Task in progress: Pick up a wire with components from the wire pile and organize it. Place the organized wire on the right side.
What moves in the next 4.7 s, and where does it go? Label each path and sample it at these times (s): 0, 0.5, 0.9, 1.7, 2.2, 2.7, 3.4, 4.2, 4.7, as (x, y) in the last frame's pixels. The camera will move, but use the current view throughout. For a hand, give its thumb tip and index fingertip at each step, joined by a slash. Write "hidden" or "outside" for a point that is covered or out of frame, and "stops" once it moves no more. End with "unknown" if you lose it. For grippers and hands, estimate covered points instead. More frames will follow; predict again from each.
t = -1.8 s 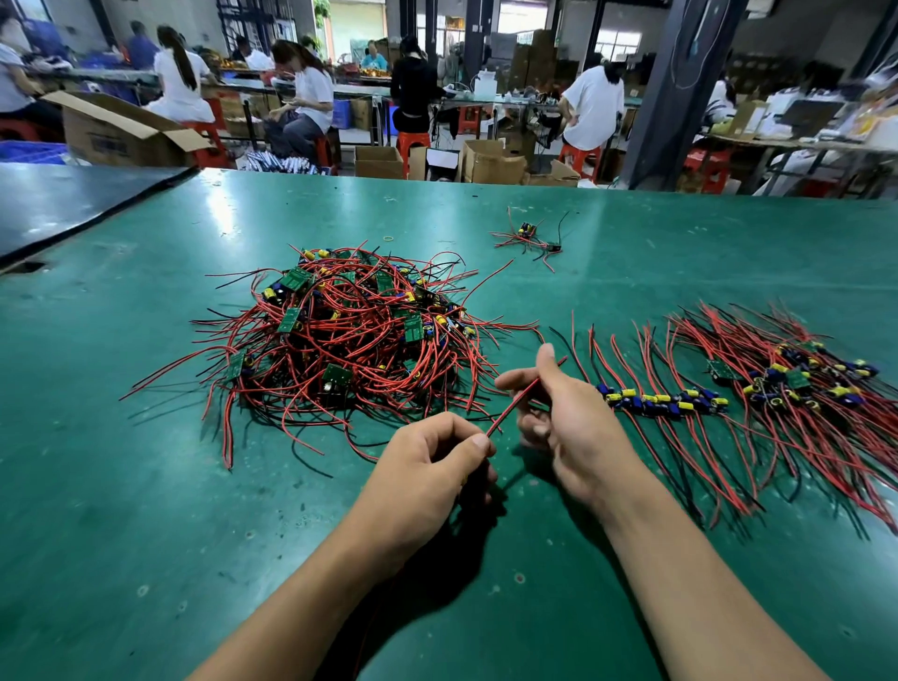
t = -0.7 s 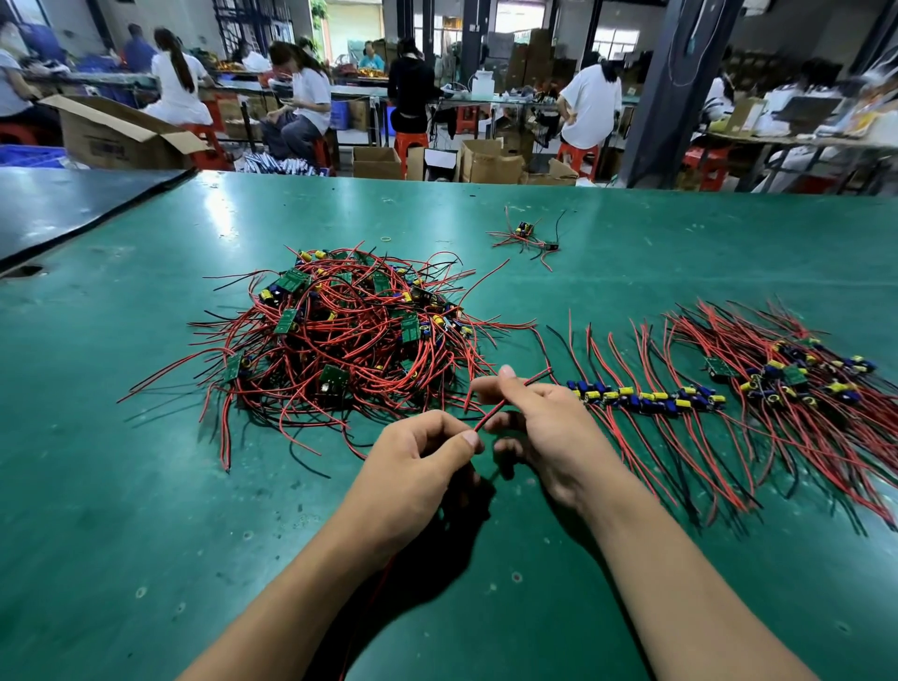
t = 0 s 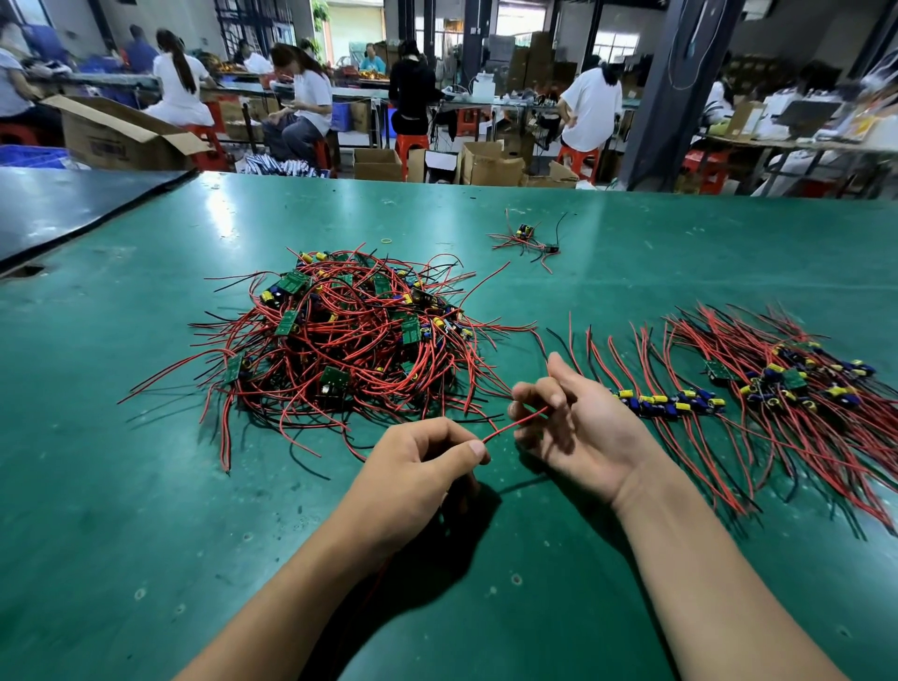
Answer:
red and black wire with small circuit board: (466, 456) (445, 463) (448, 469) (452, 475) (444, 453) (450, 419) (573, 392) stops
red and black wire with small circuit board: hidden hidden hidden hidden hidden hidden hidden (441, 329) (467, 358)
left hand: (479, 443)/(481, 462) (467, 429)/(478, 448) (475, 433)/(482, 456) (483, 445)/(488, 468) (424, 380)/(468, 413) (386, 356)/(454, 367) (428, 398)/(444, 401) (435, 428)/(444, 419) (431, 390)/(457, 411)
right hand: (550, 349)/(556, 400) (475, 371)/(442, 402) (518, 350)/(497, 388) (527, 354)/(532, 392) (515, 336)/(492, 374) (428, 419)/(459, 407) (540, 380)/(553, 366) (477, 403)/(478, 399) (448, 406)/(464, 428)

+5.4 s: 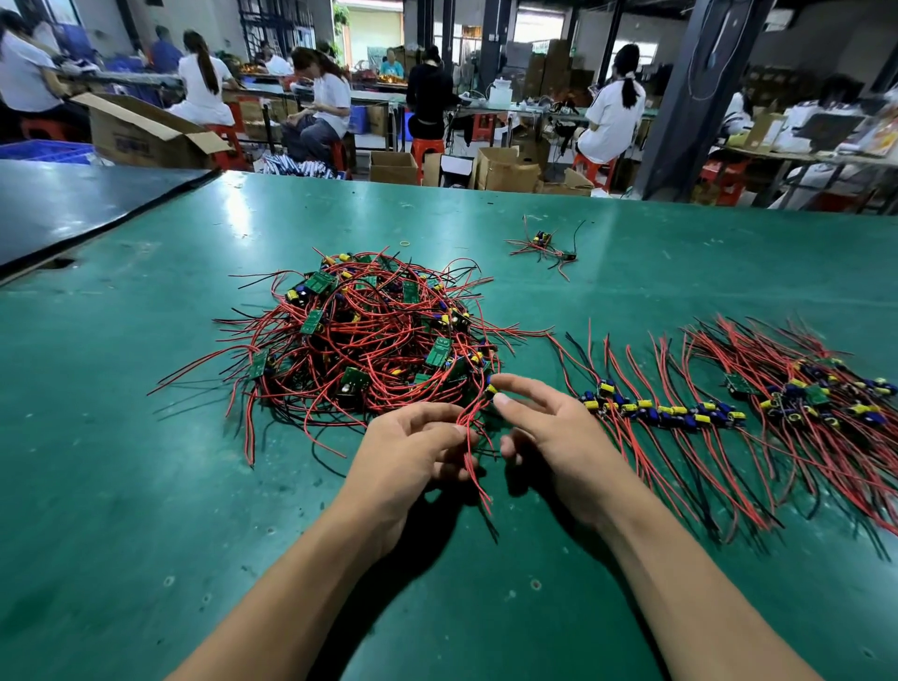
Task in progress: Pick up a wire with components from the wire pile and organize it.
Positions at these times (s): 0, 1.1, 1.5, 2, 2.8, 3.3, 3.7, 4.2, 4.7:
red and black wire with small circuit board: (485, 395) (486, 418) (498, 419) (515, 448) (476, 474) (470, 484) (472, 481) (462, 483) (455, 478)
left hand: (462, 435)/(467, 419) (482, 393)/(498, 421) (497, 417)/(502, 418) (514, 456)/(525, 450) (502, 444)/(516, 456) (501, 454)/(512, 465) (501, 452)/(512, 467) (496, 458)/(507, 471) (489, 453)/(502, 467)
right hand: (495, 395)/(489, 383) (481, 426)/(471, 402) (490, 382)/(497, 400) (501, 399)/(515, 401) (470, 408)/(448, 422) (521, 368)/(502, 406) (536, 357)/(515, 383) (543, 363)/(518, 389) (549, 360)/(522, 379)

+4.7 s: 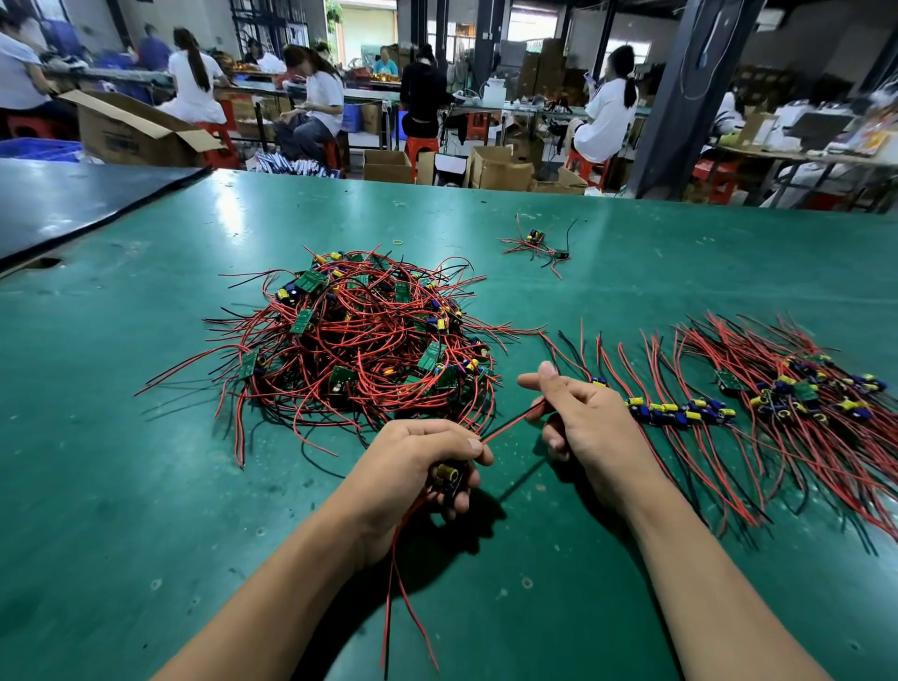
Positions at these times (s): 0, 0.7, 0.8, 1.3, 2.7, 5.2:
red and black wire with small circuit board: (446, 477) (457, 471) (457, 471) (461, 485) (456, 484) (494, 441)
left hand: (480, 452)/(493, 465) (476, 440)/(489, 444) (477, 439)/(489, 442) (490, 454)/(501, 467) (485, 456)/(495, 470) (489, 422)/(492, 426)
right hand: (541, 358)/(513, 377) (459, 404)/(441, 429) (455, 407)/(438, 433) (527, 366)/(503, 390) (556, 355)/(539, 378) (473, 403)/(481, 405)

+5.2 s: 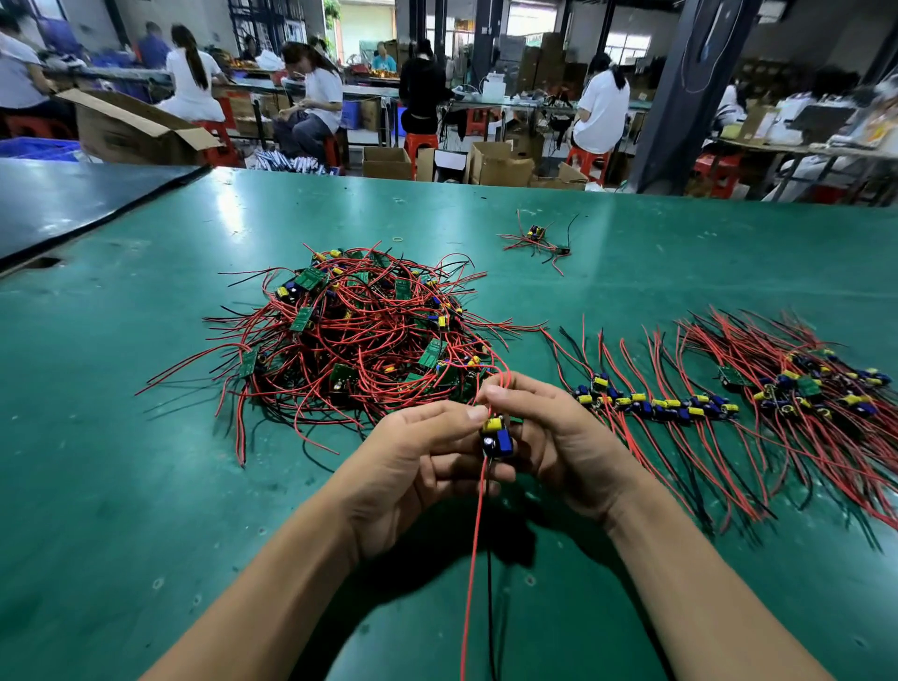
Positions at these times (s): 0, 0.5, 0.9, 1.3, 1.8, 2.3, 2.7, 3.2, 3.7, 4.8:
red and black wire with small circuit board: (497, 438) (494, 467) (485, 472) (477, 473) (479, 474) (479, 484) (487, 472) (480, 478) (488, 497) (487, 496)
left hand: (491, 419)/(494, 424) (498, 451)/(507, 439) (489, 443)/(500, 444) (485, 437)/(498, 444) (493, 438)/(511, 452) (495, 441)/(502, 462) (501, 430)/(516, 453) (489, 434)/(501, 449) (502, 454)/(501, 463) (507, 458)/(501, 474)
right hand: (475, 400)/(483, 402) (468, 404)/(451, 417) (471, 420)/(454, 413) (478, 420)/(472, 428) (464, 418)/(446, 423) (489, 387)/(478, 408) (498, 367)/(485, 383) (457, 404)/(442, 415) (504, 363)/(485, 391) (506, 374)/(496, 401)

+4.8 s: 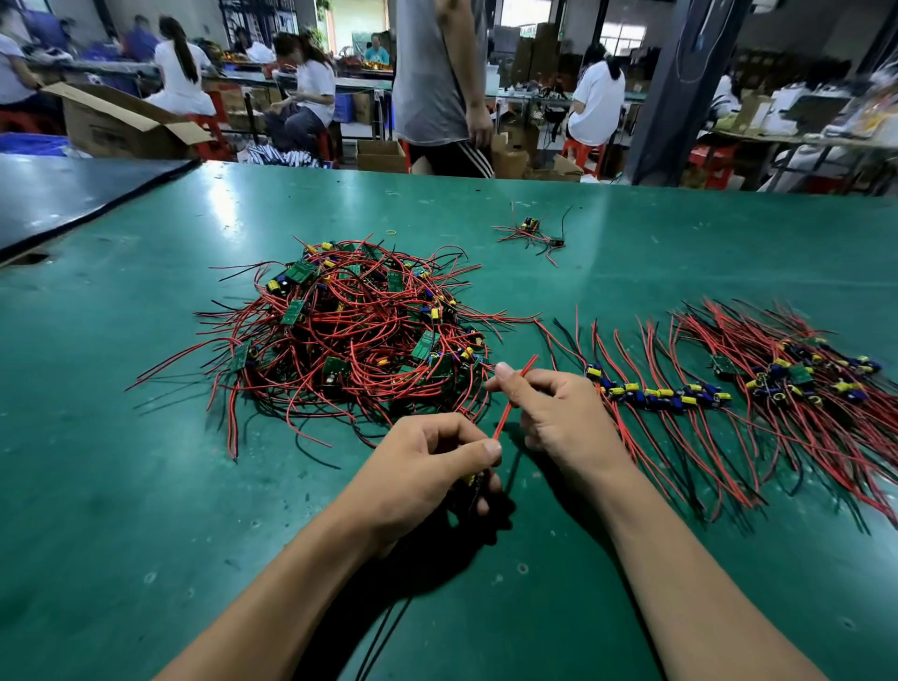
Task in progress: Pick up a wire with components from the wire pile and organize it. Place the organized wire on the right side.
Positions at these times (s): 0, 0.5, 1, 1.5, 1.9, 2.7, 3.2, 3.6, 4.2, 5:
red and black wire with small circuit board: (476, 484) (476, 489) (475, 489) (472, 458) (465, 426) (578, 380) (585, 384) stops
red and black wire with small circuit board: (469, 352) (469, 352) (469, 352) (469, 352) (469, 352) (469, 352) (469, 363) (472, 364) (538, 310) (529, 390)
left hand: (497, 448)/(491, 463) (503, 453)/(494, 469) (503, 453)/(497, 468) (463, 382)/(489, 421) (426, 361)/(471, 380) (452, 393)/(457, 380) (479, 444)/(491, 433) (473, 428)/(486, 412) (452, 411)/(448, 379) (437, 391)/(438, 354)
right hand: (497, 363)/(487, 391) (530, 340)/(509, 386) (538, 346)/(542, 372) (560, 313)/(500, 359) (443, 424)/(470, 398) (538, 375)/(541, 361) (492, 377)/(476, 361) (486, 388)/(469, 379) (587, 324)/(568, 318) (493, 379)/(530, 393)

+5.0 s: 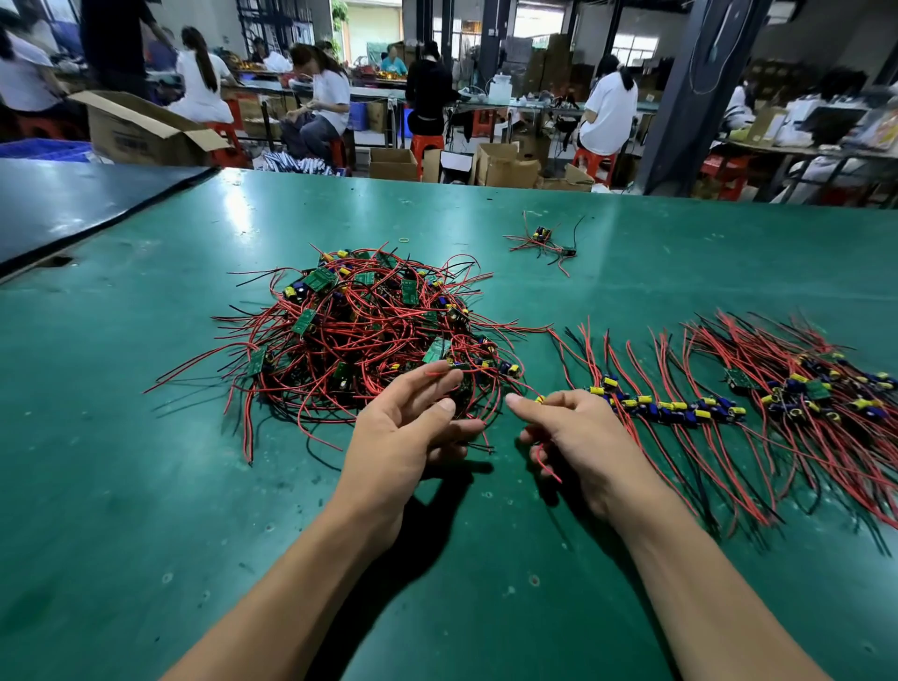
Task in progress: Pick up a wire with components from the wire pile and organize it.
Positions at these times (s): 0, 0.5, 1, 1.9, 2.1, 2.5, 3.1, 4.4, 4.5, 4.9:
red and black wire with small circuit board: (542, 403) (525, 407) (536, 382) (540, 398) (541, 392) (567, 377) (557, 384) (590, 389) (603, 383) (591, 371)
left hand: (450, 401)/(451, 364) (458, 412)/(445, 359) (443, 381)/(456, 356) (492, 445)/(500, 418) (491, 430)/(493, 399) (467, 413)/(478, 390) (450, 403)/(467, 387) (392, 385)/(411, 372) (396, 387)/(412, 374) (441, 392)/(439, 384)
right hand: (505, 390)/(542, 405) (488, 416)/(511, 423) (526, 366)/(532, 369) (518, 393)/(530, 387) (513, 380)/(523, 377) (565, 352)/(546, 354) (544, 362)/(532, 375) (583, 354)/(575, 371) (600, 341)/(590, 362) (594, 327)/(560, 343)

